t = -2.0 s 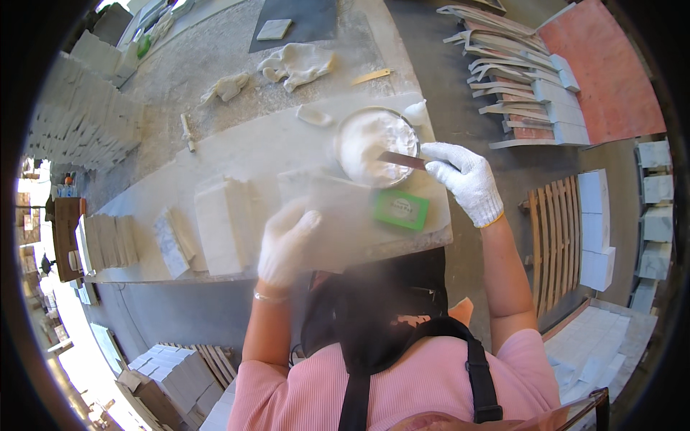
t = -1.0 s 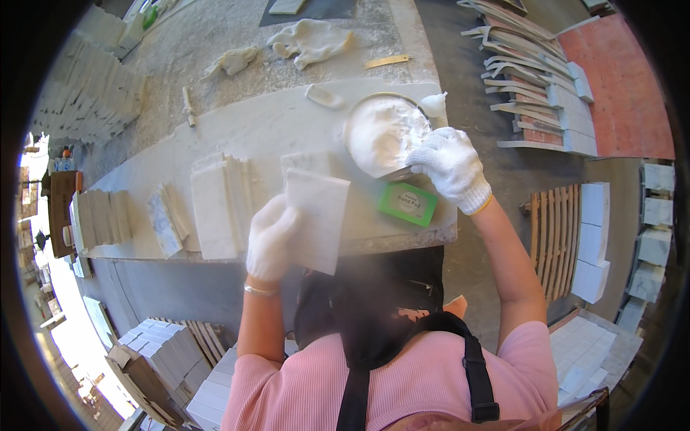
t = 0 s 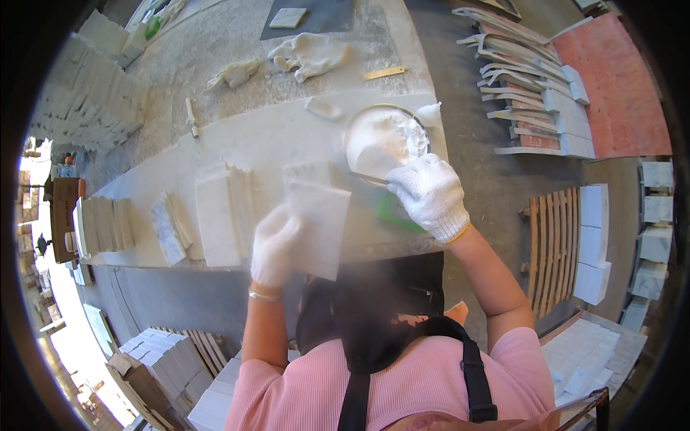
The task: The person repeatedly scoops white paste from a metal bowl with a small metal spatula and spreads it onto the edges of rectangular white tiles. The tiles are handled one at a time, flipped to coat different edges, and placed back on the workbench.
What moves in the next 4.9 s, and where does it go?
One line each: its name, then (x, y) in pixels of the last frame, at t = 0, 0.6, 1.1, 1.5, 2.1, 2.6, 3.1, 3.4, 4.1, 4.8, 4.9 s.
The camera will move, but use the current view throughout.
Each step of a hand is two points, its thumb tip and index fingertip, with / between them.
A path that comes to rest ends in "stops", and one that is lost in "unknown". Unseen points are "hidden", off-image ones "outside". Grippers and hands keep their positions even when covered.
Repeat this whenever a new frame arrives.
white rectangular tile: (317, 227) (316, 228) (321, 229) (322, 229) (324, 230) (322, 230) (319, 229) (323, 230) (337, 230) stops
small metal spatula: (374, 180) (362, 166) (368, 152) (347, 152) (394, 137) (406, 180) (392, 165) (430, 132) (431, 133) (436, 168) (435, 169)
left hand: (298, 217)/(307, 208) (297, 219)/(306, 208) (300, 221)/(310, 208) (302, 223)/(311, 207) (304, 224)/(312, 208) (303, 221)/(311, 209) (301, 221)/(310, 208) (305, 222)/(315, 210) (321, 224)/(322, 210) (319, 226)/(325, 215) (320, 226)/(326, 215)
right hand: (394, 186)/(395, 179) (380, 175)/(383, 173) (390, 173)/(391, 168) (360, 161)/(363, 156) (403, 160)/(408, 156) (424, 180)/(420, 175) (419, 162)/(414, 157) (449, 146)/(453, 139) (439, 143)/(439, 137) (438, 177)/(441, 165) (436, 178)/(439, 166)

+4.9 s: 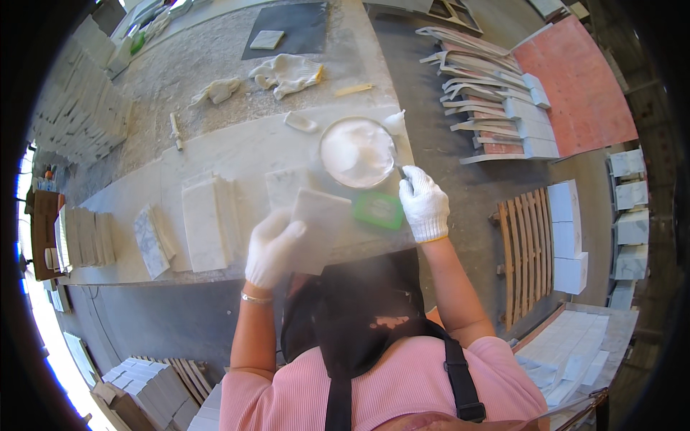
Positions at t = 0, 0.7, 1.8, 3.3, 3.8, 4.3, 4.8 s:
white rectangular tile: (319, 232) (319, 231) (327, 221) (361, 189) stops
small metal spatula: (403, 173) (384, 166) (391, 163) (395, 148) (395, 141) (387, 147) (390, 136)
left hand: (301, 226)/(305, 218) (303, 226)/(306, 217) (319, 216)/(321, 213) (359, 182)/(353, 172) (357, 182)/(352, 175) (355, 184)/(347, 177) (355, 178)/(351, 176)
right hand: (404, 181)/(406, 170) (394, 182)/(393, 172) (408, 169)/(403, 161) (419, 155)/(412, 144) (415, 148)/(409, 139) (396, 149)/(390, 142) (412, 140)/(403, 131)

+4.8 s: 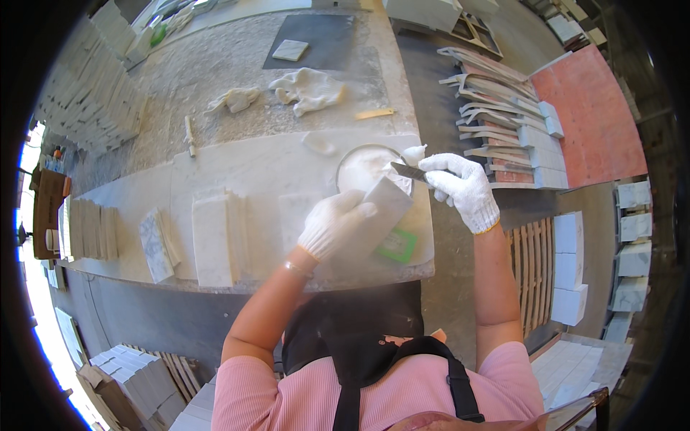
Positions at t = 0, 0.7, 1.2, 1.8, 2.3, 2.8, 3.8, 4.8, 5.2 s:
small metal spatula: (410, 171) (409, 170) (418, 175) (416, 194) stops
small white squeeze bottle: (414, 154) (414, 154) (414, 154) (414, 150) (414, 148) (443, 160) (426, 181) (427, 180) (432, 164)
right hand: (430, 176)/(422, 165) (434, 177)/(426, 166) (435, 182)/(431, 172) (429, 164)/(443, 146) (404, 158)/(408, 145) (436, 171)/(438, 150) (420, 191)/(419, 177) (420, 192)/(418, 175) (428, 175)/(428, 154)

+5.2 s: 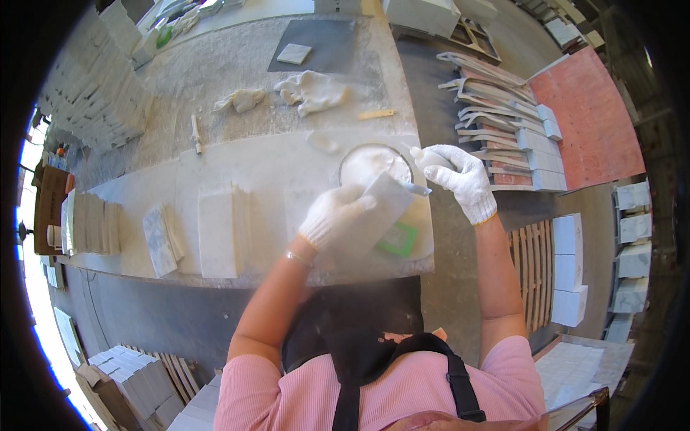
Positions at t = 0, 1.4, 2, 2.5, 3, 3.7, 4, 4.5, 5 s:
small metal spatula: (416, 190) (407, 174) (409, 169) (406, 171) (403, 169) (411, 183) (411, 183) hidden hidden
small white squeeze bottle: (430, 161) hidden (412, 144) (412, 144) (412, 144) (412, 144) (411, 143) (425, 171) (426, 173)
right hand: (427, 171)/(426, 151) (417, 177)/(418, 169) (425, 173)/(420, 164) (422, 176)/(418, 166) (424, 177)/(421, 165) (420, 161)/(430, 150) (405, 149)/(408, 137) (418, 183)/(417, 160) (414, 186)/(413, 171)

